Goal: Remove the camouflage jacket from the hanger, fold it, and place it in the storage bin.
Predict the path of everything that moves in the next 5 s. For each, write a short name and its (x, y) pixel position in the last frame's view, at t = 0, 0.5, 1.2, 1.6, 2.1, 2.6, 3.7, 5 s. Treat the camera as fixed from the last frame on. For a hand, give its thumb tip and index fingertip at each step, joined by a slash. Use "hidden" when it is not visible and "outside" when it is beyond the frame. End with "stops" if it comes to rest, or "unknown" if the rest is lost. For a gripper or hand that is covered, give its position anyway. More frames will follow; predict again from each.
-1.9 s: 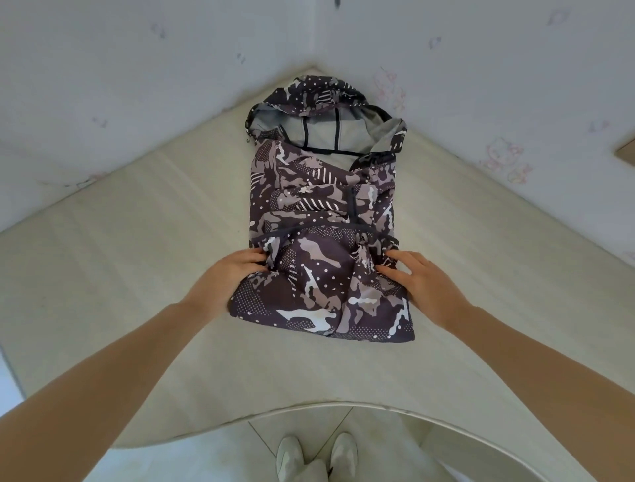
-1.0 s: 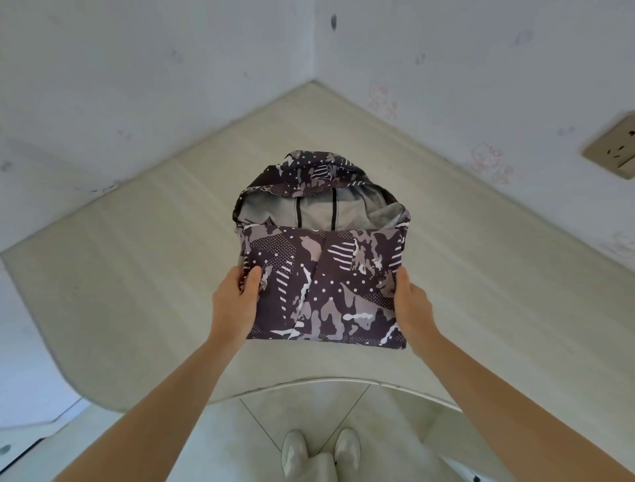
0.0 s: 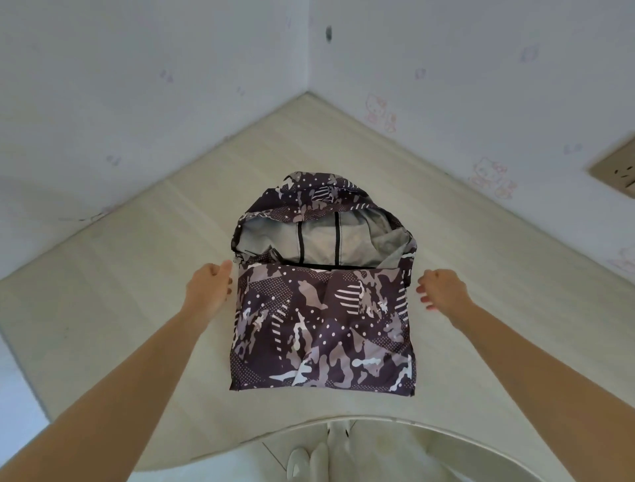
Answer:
camouflage hooded jacket: (323, 293) (323, 286) (322, 283) (321, 283) (326, 266) (326, 316) (322, 327) outside
left hand: (229, 260)/(230, 275) (264, 228)/(251, 231) (274, 205)/(271, 213) (294, 210)/(272, 194) (290, 192)/(285, 173) (252, 319)/(270, 296) (289, 356)/(258, 339) outside
right hand: (427, 276)/(421, 288) (382, 219)/(391, 219) (377, 203)/(376, 209) (353, 203)/(366, 206) (376, 193)/(381, 179) (424, 317)/(417, 308) (372, 340)/(391, 347) outside

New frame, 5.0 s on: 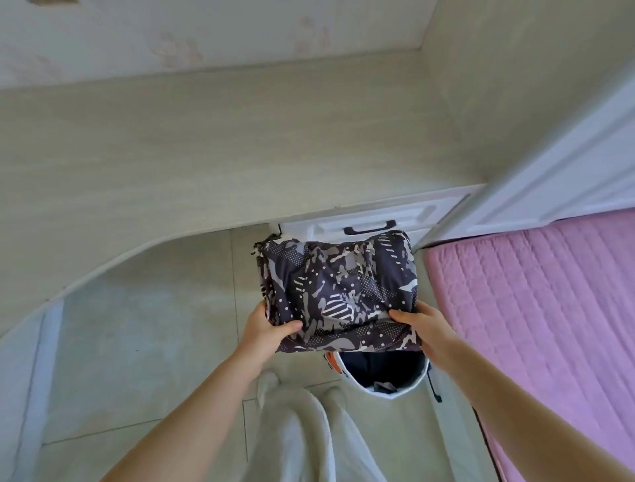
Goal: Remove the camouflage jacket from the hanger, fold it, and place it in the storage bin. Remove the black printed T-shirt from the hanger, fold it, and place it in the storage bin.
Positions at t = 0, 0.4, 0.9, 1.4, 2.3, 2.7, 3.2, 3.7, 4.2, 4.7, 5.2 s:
camouflage hooded jacket: (340, 293) (396, 334) (387, 337) (373, 344) (381, 339) (381, 339) (381, 339) (381, 339) hidden hidden hidden
left hand: (303, 324)/(286, 303) (362, 342)/(347, 325) (360, 351)/(352, 339) (347, 357)/(342, 349) (376, 335)/(375, 324) (401, 356)/(405, 353) outside unknown
right hand: (388, 316)/(389, 303) (433, 358)/(435, 354) (421, 362)/(423, 357) (407, 367)/(408, 365) (418, 355)/(426, 346) (449, 409)/(455, 398) outside unknown

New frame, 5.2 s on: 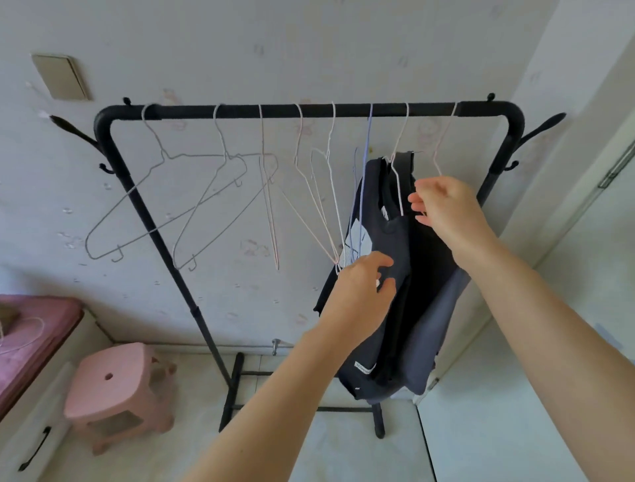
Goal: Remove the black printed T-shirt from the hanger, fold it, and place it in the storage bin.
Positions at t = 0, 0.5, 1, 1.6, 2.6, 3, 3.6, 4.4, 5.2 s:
black printed T-shirt: (377, 244) (362, 246) (367, 255) (386, 277) (444, 433) (381, 371) (348, 397) (267, 359) (247, 343)
pale pink wire hanger: (396, 177) (394, 184) (389, 178) (441, 214) (582, 363) (597, 360) (524, 318) (445, 198) (401, 190)
left hand: (387, 276)/(392, 260) (414, 233)/(399, 213) (395, 227)/(393, 211) (460, 305)/(458, 281) (444, 326)/(440, 320) (344, 309)/(337, 327) (394, 315)/(392, 327) (290, 243)/(298, 253) (251, 210)/(254, 217)
right hand: (419, 183)/(408, 188) (399, 169)/(396, 176) (384, 161)/(380, 162) (433, 197)/(439, 194) (591, 328)/(634, 392) (621, 337)/outside (590, 292)/(624, 332) (437, 166)/(431, 169) (398, 170)/(397, 170)

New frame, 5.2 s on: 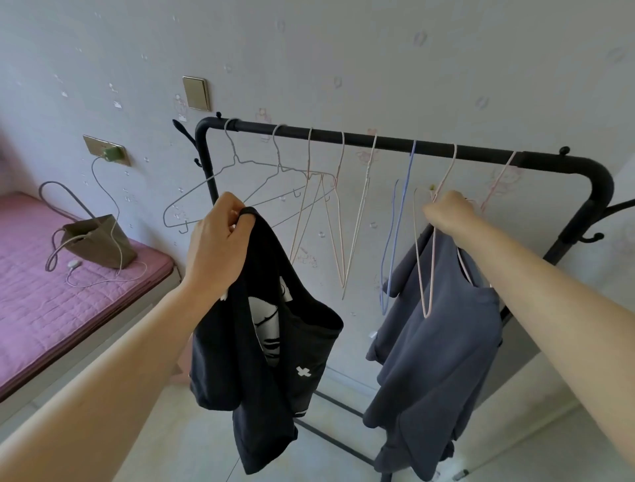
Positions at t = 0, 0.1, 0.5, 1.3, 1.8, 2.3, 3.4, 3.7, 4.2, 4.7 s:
black printed T-shirt: (263, 338) (254, 344) (181, 370) outside hidden hidden hidden hidden hidden hidden
pale pink wire hanger: (427, 234) (425, 237) (412, 248) hidden hidden hidden hidden hidden hidden hidden
left hand: (247, 213)/(248, 220) (236, 212)/(237, 219) (132, 213)/(139, 218) outside unknown
right hand: (432, 212)/(434, 212) (428, 214)/(433, 206) (287, 295)/(309, 269) outside unknown

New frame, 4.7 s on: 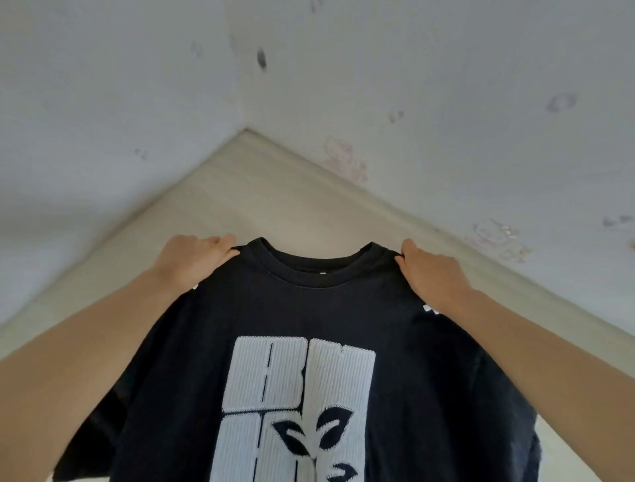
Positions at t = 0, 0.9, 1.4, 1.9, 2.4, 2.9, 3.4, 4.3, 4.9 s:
black printed T-shirt: (296, 417) (279, 384) (332, 417) (330, 413) (335, 421) (285, 429) (279, 433) (272, 421) (264, 371)
left hand: (237, 251)/(221, 249) (357, 334)/(357, 316) (493, 403)/(434, 355) (504, 425)/(454, 377) (460, 409)/(456, 412) (321, 401)/(330, 401) (316, 474)/(310, 480) (311, 335)/(315, 325) (293, 369)/(299, 360)
right hand: (397, 253)/(411, 256) (469, 294)/(489, 285) (524, 266)/(530, 266) (491, 275)/(491, 258) (486, 252)/(485, 249) (390, 221)/(376, 216) (353, 250)/(345, 224) (353, 224)/(354, 226) (334, 229)/(332, 226)

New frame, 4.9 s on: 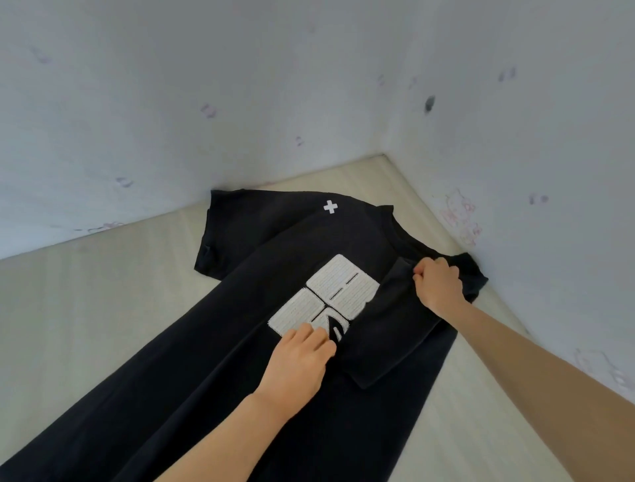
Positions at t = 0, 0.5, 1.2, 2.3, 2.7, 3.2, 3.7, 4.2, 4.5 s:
black printed T-shirt: (298, 353) (293, 362) (290, 359) (284, 387) (283, 401) (293, 432) (302, 421) (327, 381) (329, 395)
left hand: (320, 367)/(330, 363) (226, 272)/(229, 278) (220, 248)/(218, 261) (228, 363)/(220, 335) (177, 416)/(180, 394) outside/(221, 447) (285, 378)/(288, 363) (318, 301)/(318, 308) (314, 290)/(324, 284)
right hand: (418, 273)/(417, 269) (350, 193)/(352, 199) (319, 184)/(319, 185) (357, 253)/(343, 223) (306, 324)/(274, 312) (361, 331)/(336, 321) (372, 271)/(358, 255) (347, 246)/(340, 230) (408, 248)/(397, 247)

